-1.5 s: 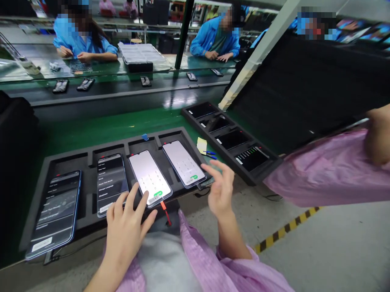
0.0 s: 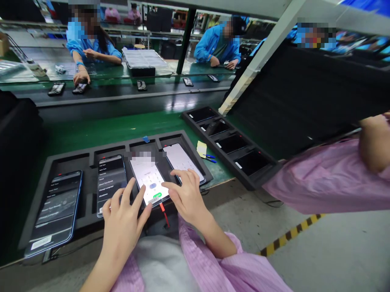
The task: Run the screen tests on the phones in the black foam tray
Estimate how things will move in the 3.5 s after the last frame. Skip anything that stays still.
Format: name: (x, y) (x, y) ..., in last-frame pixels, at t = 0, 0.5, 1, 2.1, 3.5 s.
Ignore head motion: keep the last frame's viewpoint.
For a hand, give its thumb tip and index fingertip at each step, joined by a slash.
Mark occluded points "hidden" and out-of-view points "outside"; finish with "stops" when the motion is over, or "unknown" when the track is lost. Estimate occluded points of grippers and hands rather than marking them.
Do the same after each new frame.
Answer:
left hand: (144, 203)/(144, 188) (146, 208)/(148, 197) (145, 208)/(147, 193) (188, 191)/(184, 175) (186, 189)/(181, 172)
right hand: (171, 188)/(161, 185) (174, 187)/(161, 187) (189, 184)/(172, 179) (210, 176)/(197, 172) (210, 180)/(197, 172)

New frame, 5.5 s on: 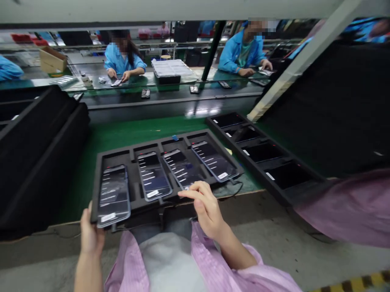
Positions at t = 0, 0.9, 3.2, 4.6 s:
left hand: (97, 202)/(98, 193) (108, 225)/(122, 202) unknown
right hand: (194, 200)/(176, 195) (171, 181)/(163, 180) (214, 169)/(201, 169) (189, 155)/(183, 156)

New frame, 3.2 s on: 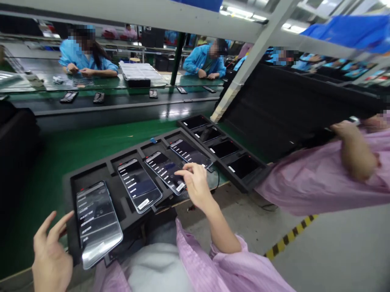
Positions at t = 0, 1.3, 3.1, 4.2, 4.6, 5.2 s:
right hand: (187, 173)/(176, 173) (163, 161)/(158, 162) (193, 166)/(182, 166) (128, 174)/(127, 173) (158, 157)/(156, 158) (137, 169)/(136, 168)

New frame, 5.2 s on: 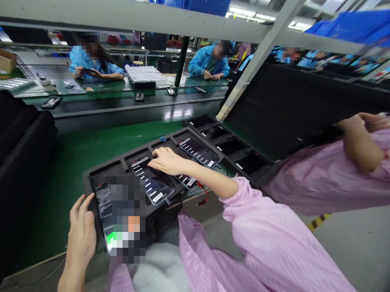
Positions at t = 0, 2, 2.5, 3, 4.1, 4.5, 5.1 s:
right hand: (150, 165)/(148, 165) (223, 158)/(211, 160) (196, 184)/(189, 181) (156, 212)/(153, 201) (164, 160)/(159, 159) (174, 157)/(171, 162) (193, 142)/(189, 148)

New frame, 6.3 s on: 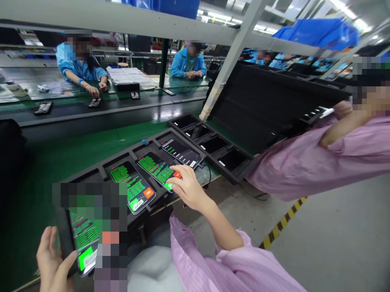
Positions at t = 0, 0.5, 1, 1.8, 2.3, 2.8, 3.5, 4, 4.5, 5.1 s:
left hand: (74, 238)/(44, 225) (79, 242)/(52, 227) (61, 246)/(66, 227) (69, 241)/(79, 220) (67, 241)/(75, 220) (64, 242)/(72, 222) unknown
right hand: (168, 188)/(164, 186) (137, 210)/(134, 204) (145, 200)/(139, 197) (130, 188)/(128, 184) (158, 165)/(153, 165) (167, 159)/(162, 160) (196, 152)/(188, 151) (198, 162)/(191, 162) (173, 186)/(166, 186) (145, 202)/(138, 197)

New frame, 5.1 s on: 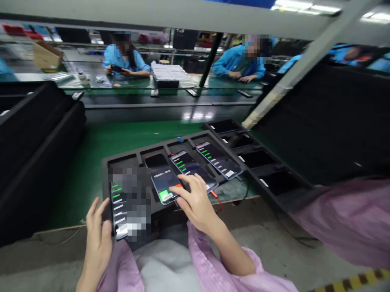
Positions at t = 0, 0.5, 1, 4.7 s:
left hand: (105, 219)/(107, 201) (109, 226)/(115, 207) (107, 235)/(119, 216) unknown
right hand: (177, 197)/(168, 190) (178, 187)/(170, 182) (176, 186)/(168, 183) (243, 171)/(230, 164)

